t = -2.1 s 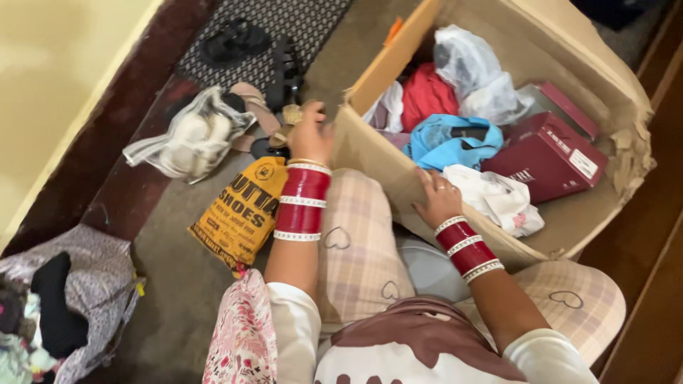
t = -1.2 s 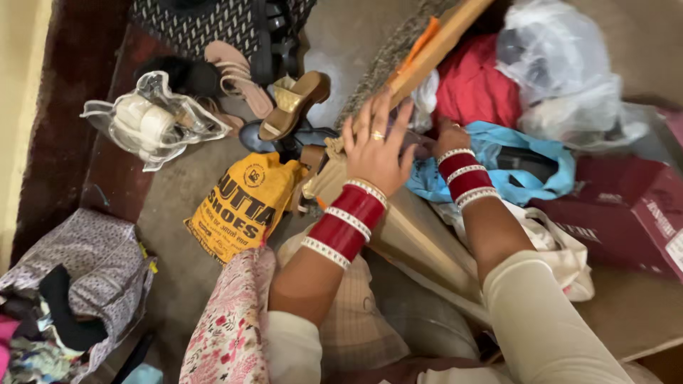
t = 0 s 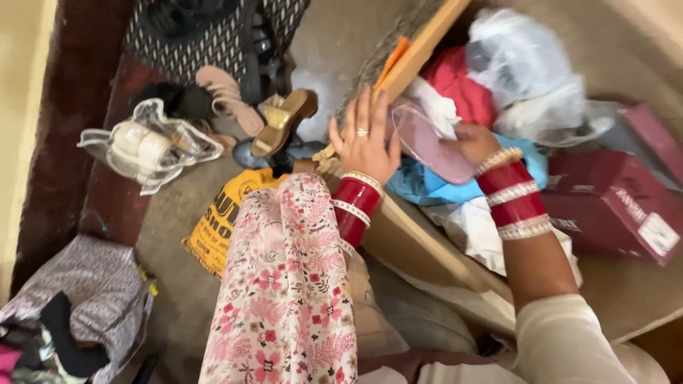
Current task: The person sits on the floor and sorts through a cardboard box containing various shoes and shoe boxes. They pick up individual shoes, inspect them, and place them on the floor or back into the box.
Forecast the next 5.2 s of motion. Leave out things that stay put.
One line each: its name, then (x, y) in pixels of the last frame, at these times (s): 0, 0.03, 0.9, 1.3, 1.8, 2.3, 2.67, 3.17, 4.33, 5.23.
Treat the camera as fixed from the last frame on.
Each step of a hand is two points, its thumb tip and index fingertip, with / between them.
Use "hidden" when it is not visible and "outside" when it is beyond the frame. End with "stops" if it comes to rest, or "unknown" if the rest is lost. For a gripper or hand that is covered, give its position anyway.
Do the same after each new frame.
large cardboard box: (523, 160) (530, 159) (533, 208) stops
pink flip-flop: (431, 143) (440, 148) outside outside outside outside outside outside hidden hidden
white plastic bag: (434, 105) (442, 110) (531, 354) (518, 323) (545, 366) (561, 373) outside (536, 342) (547, 372) outside
left hand: (395, 133)/(381, 96) (396, 133)/(381, 96) (528, 285)/(501, 218) (488, 230)/(483, 225) (483, 254)/(474, 244) (448, 271)/(456, 257) (439, 283)/(455, 266) (538, 332)/(545, 304) (495, 309)/(510, 288) (486, 340)/(494, 317)
right hand: (446, 145)/(458, 150) (453, 153)/(461, 155) outside/(488, 378) outside/(507, 383) outside outside outside outside (576, 289)/(613, 271) (619, 341)/(639, 322)

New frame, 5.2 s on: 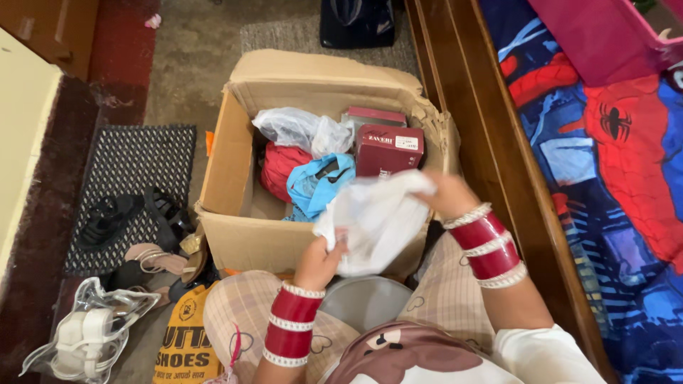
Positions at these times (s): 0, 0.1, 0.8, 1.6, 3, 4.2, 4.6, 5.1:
white plastic bag: (374, 221) (382, 128) (348, 189) (338, 193) stops
left hand: (340, 239)/(342, 227) (324, 233)/(325, 215) (329, 229)/(324, 224) (330, 231)/(321, 221) (331, 233)/(318, 225) (339, 237)/(320, 218) stops
right hand: (415, 199)/(422, 185) (443, 177)/(451, 157) (393, 218)/(397, 209) (374, 236)/(380, 218) stops

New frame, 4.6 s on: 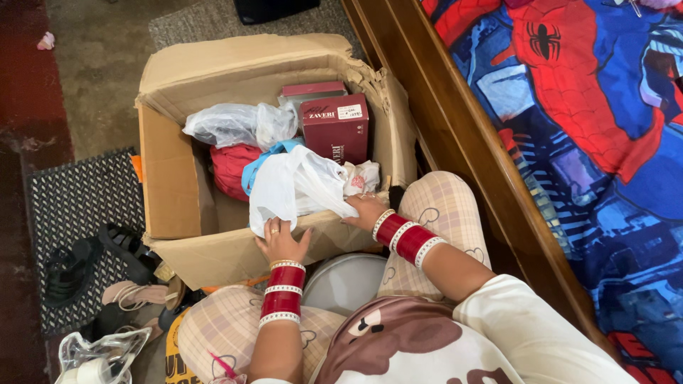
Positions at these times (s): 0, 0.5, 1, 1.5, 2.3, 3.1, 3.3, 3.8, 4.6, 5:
white plastic bag: (297, 188) (296, 187) (295, 187) (295, 188) (297, 187) (300, 186) (300, 183) (278, 201) (272, 225) (275, 234)
left hand: (311, 231)/(287, 218) (310, 231)/(287, 220) (308, 231)/(288, 222) (307, 229)/(290, 223) (308, 230)/(289, 220) (311, 229)/(294, 223) (311, 226)/(294, 220) (282, 216)/(278, 214) (295, 224)/(283, 214) (288, 224)/(277, 211)
right hand: (344, 221)/(346, 201) (343, 222)/(346, 200) (343, 220)/(345, 199) (343, 220)/(346, 199) (345, 218)/(348, 198) (343, 212)/(349, 197) (343, 209)/(349, 194) (332, 224)/(328, 215) (273, 194)/(268, 187) (290, 168)/(290, 151)

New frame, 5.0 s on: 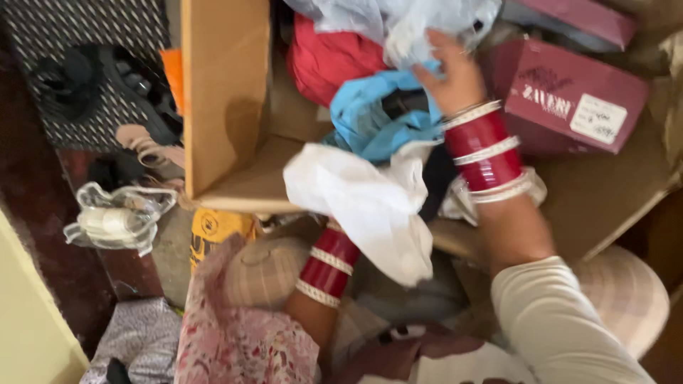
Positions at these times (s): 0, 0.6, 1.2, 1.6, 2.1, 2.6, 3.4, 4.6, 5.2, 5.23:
pink flip-flop: (438, 179) (473, 186) outside outside outside stops
white plastic bag: (361, 205) (353, 162) (405, 147) (404, 146) (404, 137) (390, 135) (387, 138) (383, 143) stops
left hand: (384, 194)/(372, 166) (385, 161)/(373, 130) (449, 196)/(429, 181) (454, 202)/(426, 182) (445, 191)/(419, 173) (438, 192)/(414, 169) (425, 192)/(415, 168) (421, 198)/(415, 175) stops
right hand: (412, 75)/(424, 37) (466, 141)/(460, 115) outside outside outside (463, 217)/(479, 182) (473, 207)/(489, 178) (472, 209)/(487, 184) stops

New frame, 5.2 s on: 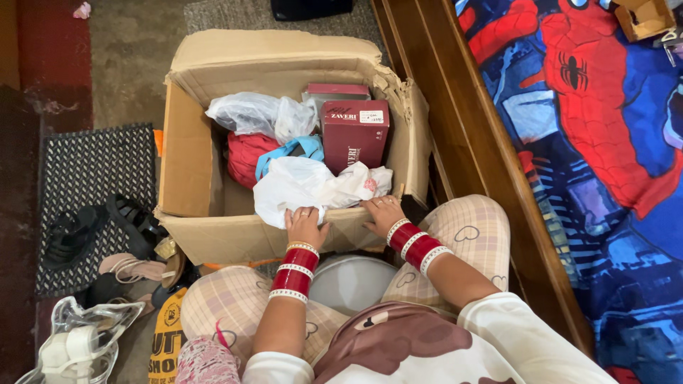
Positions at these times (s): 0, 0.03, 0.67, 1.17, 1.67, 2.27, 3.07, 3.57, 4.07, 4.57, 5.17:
pink flip-flop: (592, 31) (592, 31) (592, 31) (592, 31) (592, 31) (534, 6) outside outside outside outside (312, 12)
white plastic bag: (291, 190) (292, 190) (291, 189) (291, 189) (290, 191) (294, 193) (294, 194) (295, 191) (355, 153) (427, 93) (356, 160)
left hand: (329, 226)/(318, 209) (329, 226)/(318, 209) (328, 224)/(318, 208) (329, 225)/(319, 208) (341, 226)/(316, 216) (348, 221)/(323, 217) (349, 222)/(323, 219) (348, 218)/(324, 214) (421, 133)/(412, 127) (517, 80)/(497, 53) (396, 159)/(380, 131)
right hand: (365, 225)/(363, 203) (365, 225)/(363, 203) (364, 224)/(362, 202) (365, 224)/(363, 203) (439, 139)/(438, 137) (518, 26)/(535, 18) outside (574, 6)/outside (554, 42)/(547, 29) (566, 35)/(547, 30) (464, 130)/(463, 120)

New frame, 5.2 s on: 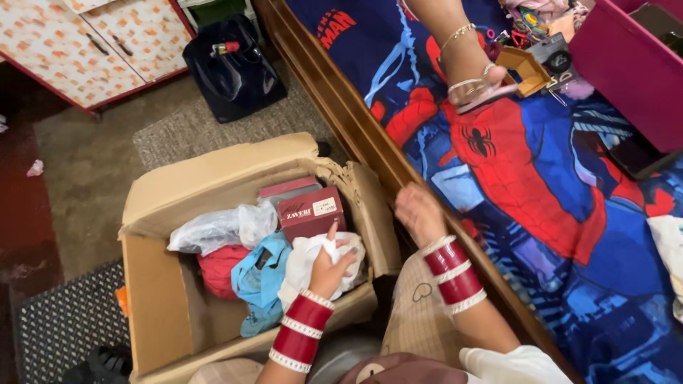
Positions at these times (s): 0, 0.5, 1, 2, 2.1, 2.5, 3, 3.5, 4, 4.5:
white plastic bag: (315, 265) (289, 286) (288, 285) (280, 294) (283, 291) (285, 295) (289, 302) (294, 315) (297, 316) (277, 317)
left hand: (353, 255)/(332, 225) (293, 302)/(280, 286) (279, 306)/(282, 292) (293, 314)/(279, 295) (293, 313)/(279, 295) (290, 320)/(273, 306) (308, 339)/(293, 325) (308, 349)/(305, 344) (305, 358)/(296, 348) (291, 362)/(277, 353)
right hand: (412, 200)/(409, 187) (531, 165)/(562, 172) (346, 317)/(338, 289) (356, 308)/(346, 276) (354, 310)/(341, 280) (347, 311)/(348, 289) (357, 310)/(356, 303) (364, 327)/(351, 311) (350, 343)/(341, 332) (332, 337)/(324, 332)

